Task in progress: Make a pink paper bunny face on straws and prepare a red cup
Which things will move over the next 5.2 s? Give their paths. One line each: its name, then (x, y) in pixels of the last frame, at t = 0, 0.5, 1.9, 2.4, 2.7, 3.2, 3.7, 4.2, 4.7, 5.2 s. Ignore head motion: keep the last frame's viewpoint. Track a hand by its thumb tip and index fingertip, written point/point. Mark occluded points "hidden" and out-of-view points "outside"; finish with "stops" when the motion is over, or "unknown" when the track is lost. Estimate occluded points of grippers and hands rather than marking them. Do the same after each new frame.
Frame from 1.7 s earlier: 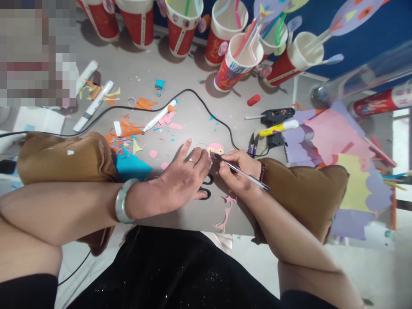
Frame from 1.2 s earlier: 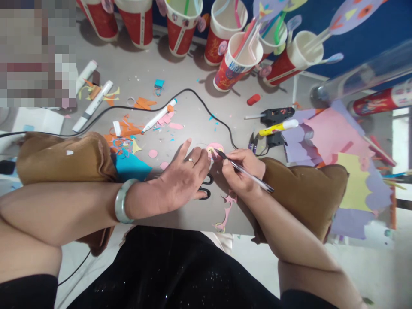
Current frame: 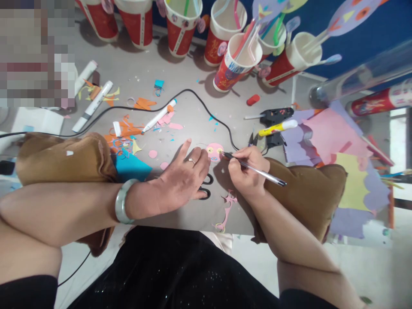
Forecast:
clear ballpoint pen with black grip: (254, 168) (253, 168) (253, 169) (253, 170) (252, 168) (252, 169) (253, 169) (243, 170) stops
right hand: (233, 157)/(234, 159) (231, 157)/(233, 159) (233, 157)/(233, 160) (233, 157)/(234, 160) (231, 157)/(232, 159) (231, 158)/(232, 160) (231, 157)/(233, 159) (222, 159)/(224, 159) stops

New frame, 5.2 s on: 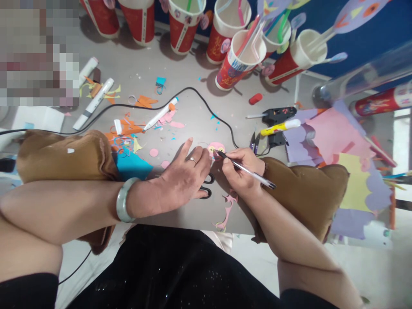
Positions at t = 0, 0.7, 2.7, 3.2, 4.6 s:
clear ballpoint pen with black grip: (245, 169) (244, 169) hidden (260, 167) (244, 169)

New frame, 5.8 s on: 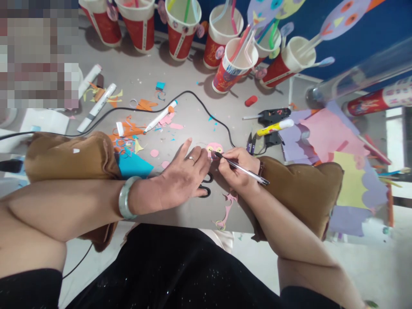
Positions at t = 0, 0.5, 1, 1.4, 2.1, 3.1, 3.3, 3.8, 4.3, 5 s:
clear ballpoint pen with black grip: (240, 167) (242, 167) (241, 167) (256, 167) (253, 166) stops
right hand: (221, 158)/(222, 158) (222, 158)/(222, 158) (221, 158)/(223, 158) (232, 155)/(235, 156) stops

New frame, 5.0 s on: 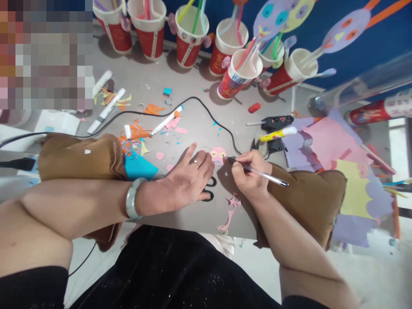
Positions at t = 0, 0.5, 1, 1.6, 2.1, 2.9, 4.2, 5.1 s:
clear ballpoint pen with black grip: (256, 171) (253, 167) (255, 164) (269, 160) (279, 169) (263, 173) (243, 170) (243, 171)
right hand: (234, 161)/(237, 163) (234, 159)/(236, 163) (235, 158)/(237, 162) (252, 151)/(257, 154) (255, 155)/(261, 159) (241, 160)/(243, 161) (223, 161)/(225, 162) (223, 162)/(225, 163)

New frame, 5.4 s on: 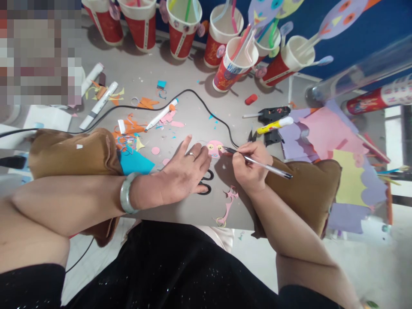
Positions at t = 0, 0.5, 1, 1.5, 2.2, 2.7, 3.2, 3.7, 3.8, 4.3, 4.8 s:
clear ballpoint pen with black grip: (257, 162) (254, 162) (262, 160) (275, 155) (269, 151) (267, 153) (268, 154) (260, 156) (256, 156) (243, 158) (241, 158)
right hand: (234, 151)/(236, 154) (233, 152)/(235, 155) (239, 149)/(242, 151) (252, 139)/(258, 144) (248, 139)/(254, 143) (244, 141)/(250, 145) (243, 142)/(249, 145) (234, 146)/(239, 147) (233, 147)/(236, 149) (223, 151)/(227, 153) (222, 151)/(226, 154)

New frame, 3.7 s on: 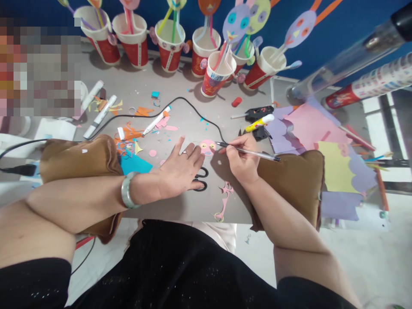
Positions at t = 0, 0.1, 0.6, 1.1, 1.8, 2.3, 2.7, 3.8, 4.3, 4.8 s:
clear ballpoint pen with black grip: (248, 151) (245, 151) (234, 154) (232, 154) (232, 154) (232, 155) (232, 155) (233, 155) (258, 153) (257, 154)
right hand: (225, 144)/(229, 145) (223, 145)/(227, 146) (215, 149)/(219, 151) (214, 150)/(218, 152) (215, 150)/(218, 151) (215, 150)/(218, 152) (215, 150)/(219, 152) (215, 150)/(219, 151) (238, 143)/(241, 145) (235, 144)/(238, 146)

